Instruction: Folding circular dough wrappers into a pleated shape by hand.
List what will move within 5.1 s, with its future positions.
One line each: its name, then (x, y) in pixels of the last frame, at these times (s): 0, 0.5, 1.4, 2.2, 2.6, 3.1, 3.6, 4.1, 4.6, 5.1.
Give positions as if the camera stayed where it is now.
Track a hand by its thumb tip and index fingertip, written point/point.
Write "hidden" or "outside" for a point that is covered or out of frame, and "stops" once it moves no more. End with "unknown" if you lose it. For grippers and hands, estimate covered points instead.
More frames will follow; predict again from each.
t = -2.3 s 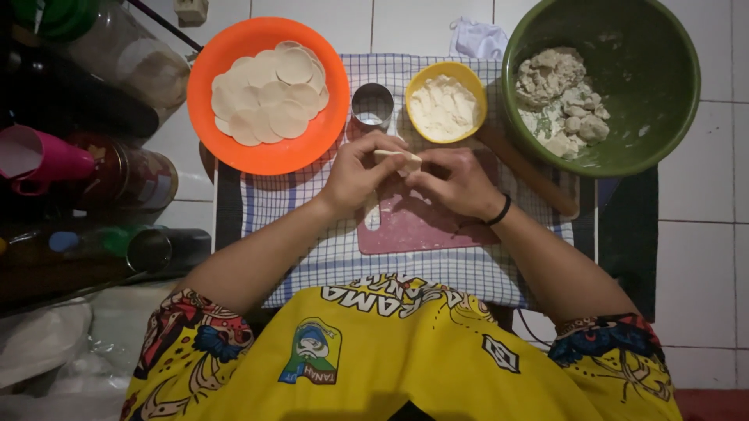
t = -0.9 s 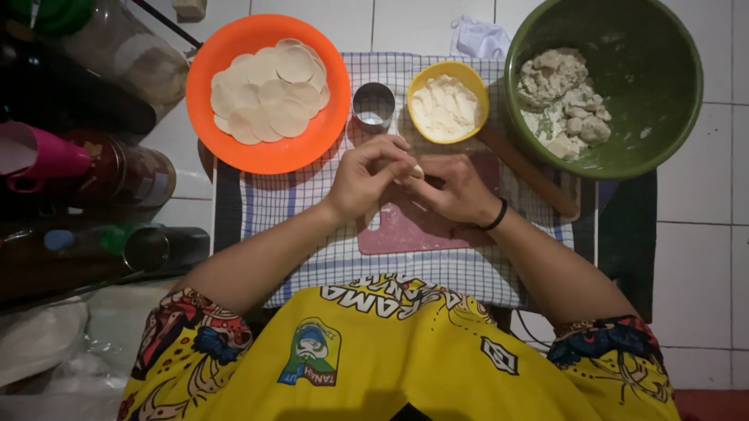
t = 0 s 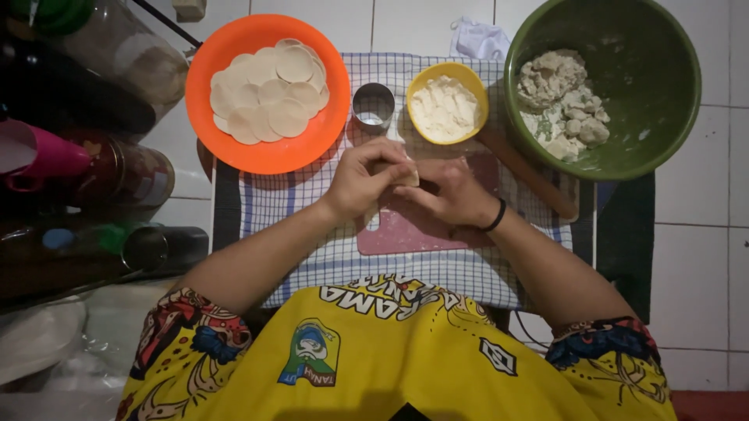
pale dough wrapper: (408, 175) (404, 170) (398, 169) (391, 163) (401, 163) (404, 161) (409, 161) (403, 161) (406, 160) (404, 152)
left hand: (414, 171)/(412, 165) (416, 176)/(418, 156) (414, 181)/(416, 154) (415, 178)/(413, 139) (414, 167)/(412, 144) (410, 171)/(409, 131) (406, 160)/(406, 149) (402, 163)/(398, 158) (401, 158)/(403, 167) (391, 133)/(401, 149)
right hand: (397, 192)/(414, 195) (401, 185)/(415, 176) (405, 184)/(401, 165) (405, 178)/(395, 159) (402, 176)/(396, 150) (406, 172)/(392, 149) (404, 170)/(400, 151) (402, 174)/(399, 148) (401, 172)/(401, 150) (400, 167)/(404, 132)

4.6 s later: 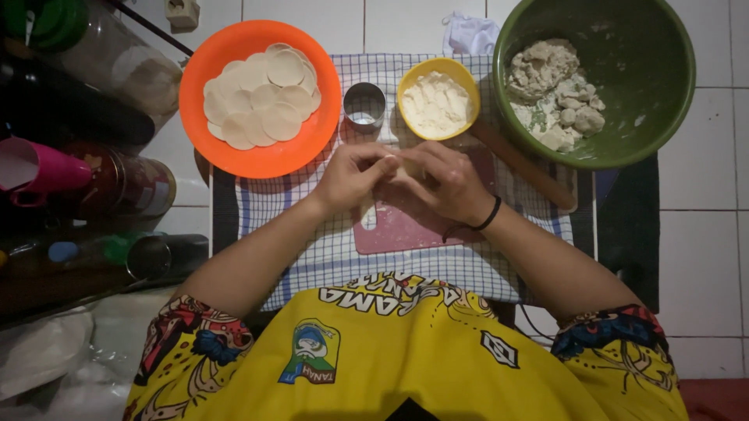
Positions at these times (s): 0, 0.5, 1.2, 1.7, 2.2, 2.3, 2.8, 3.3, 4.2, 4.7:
pale dough wrapper: (404, 164) (402, 157) (400, 152) (399, 150) (401, 149) (400, 147) (406, 153) (400, 158) stops
left hand: (398, 162)/(401, 171) (388, 137)/(398, 153) (399, 159)/(399, 133) (397, 154)/(403, 129) (393, 141)/(401, 129) (392, 137)/(402, 130) (395, 139)/(403, 144) (401, 154)/(405, 154) (389, 143)/(392, 167) (393, 149)/(393, 177)
right hand: (399, 176)/(398, 154) (398, 171)/(401, 136) (402, 166)/(405, 136) (404, 168)/(403, 138) (404, 172)/(405, 137) (404, 170)/(406, 135) (396, 172)/(402, 142) (402, 172)/(418, 197) (413, 170)/(420, 195) (416, 162)/(427, 191)

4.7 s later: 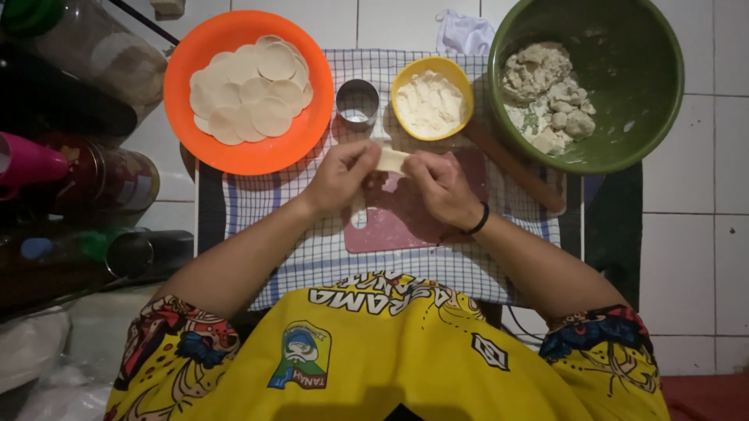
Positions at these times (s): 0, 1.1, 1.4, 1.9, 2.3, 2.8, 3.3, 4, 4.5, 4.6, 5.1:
left hand: (383, 146)/(382, 174) (392, 174)/(392, 191) (392, 172)/(390, 190) (389, 163)/(398, 167) (391, 165)/(398, 160) (391, 160)/(396, 160) (390, 159)/(391, 158) (388, 151)/(389, 157) (391, 154)/(391, 151) stops
right hand: (406, 160)/(417, 190) (402, 169)/(414, 195) (408, 163)/(416, 191) (399, 173)/(412, 191) (392, 169)/(405, 191) (385, 174)/(399, 194) (383, 184)/(391, 193) (391, 177)/(405, 197) (393, 170)/(408, 194) (395, 166)/(412, 189) (391, 166)/(405, 190)

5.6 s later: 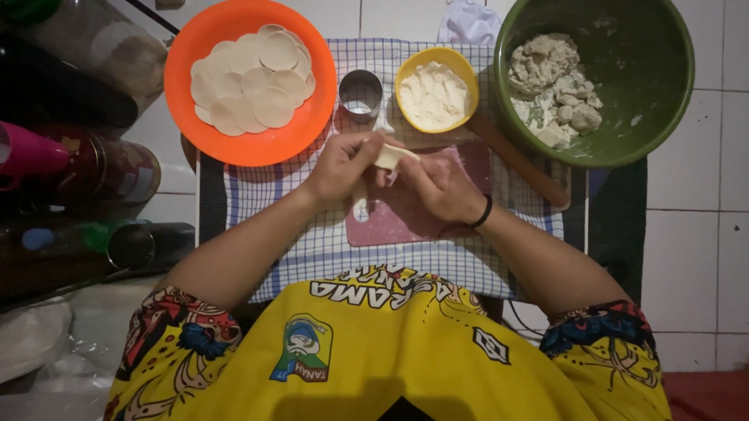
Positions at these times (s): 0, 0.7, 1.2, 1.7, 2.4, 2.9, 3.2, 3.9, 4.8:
pale dough wrapper: (392, 157) (390, 166) (389, 168) (392, 164) (394, 142) (388, 148) (399, 134) (394, 164) (390, 174)
left hand: (382, 135)/(400, 149) (385, 142)/(403, 145) (389, 146)/(399, 145) (385, 145)/(396, 141) (383, 140)/(388, 121) (389, 146)/(393, 144) (377, 120)/(387, 119) (398, 155)/(398, 161) (392, 151)/(380, 175)
right hand: (398, 160)/(414, 194) (391, 173)/(399, 187) (395, 168)/(398, 185) (394, 165)/(399, 181) (399, 151)/(393, 155) (395, 154)/(402, 175) (418, 140)/(408, 160) (392, 166)/(399, 184) (392, 176)/(406, 195)

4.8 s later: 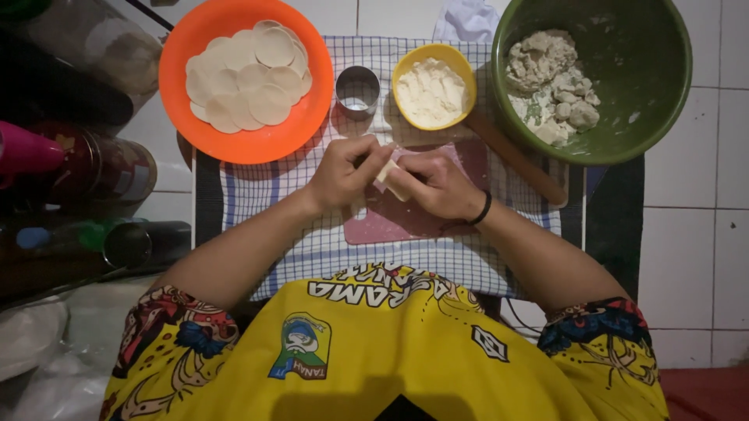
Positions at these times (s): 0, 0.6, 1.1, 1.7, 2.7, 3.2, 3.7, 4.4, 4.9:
pale dough wrapper: (387, 173) (382, 157) (388, 162) (379, 166) (376, 147) (377, 151) (379, 153) (373, 151) (373, 156)
left hand: (389, 150)/(377, 174) (381, 142)/(368, 183) (388, 157)/(365, 195) (396, 169)/(377, 192) (398, 168)/(385, 186) (398, 176)/(417, 148) (395, 178)/(422, 150) (390, 167)/(417, 156) (392, 167)/(421, 155)
right hand: (390, 176)/(404, 194) (389, 169)/(400, 189) (404, 155)/(412, 180) (406, 159)/(406, 181) (410, 155)/(410, 181) (394, 180)/(400, 186) (394, 181)/(401, 193) stops

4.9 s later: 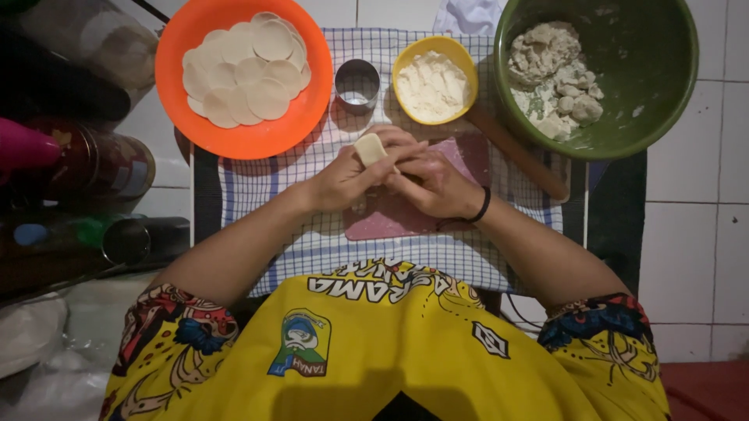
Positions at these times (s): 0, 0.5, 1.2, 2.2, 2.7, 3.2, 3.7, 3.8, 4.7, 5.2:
pale dough wrapper: (372, 151) (379, 156) (386, 177) (385, 178) (373, 149) (371, 150) (373, 146) (369, 137) (373, 150) (373, 148)
left hand: (392, 162)/(421, 149) (382, 141)/(423, 126) (384, 154)/(423, 144) (387, 158)/(422, 143) (387, 151)/(418, 141) (398, 167)/(423, 150) (399, 160)/(427, 145) (392, 148)/(425, 137) (372, 125)/(409, 104) (399, 167)/(423, 150)
right hand: (391, 179)/(397, 190) (386, 173)/(387, 181) (385, 195)/(393, 192) (384, 193)/(394, 207) (387, 177)/(395, 192) (390, 176)/(395, 191) (392, 176)/(389, 183) (386, 172)/(393, 186) (384, 177)/(390, 191) (392, 174)/(400, 186)

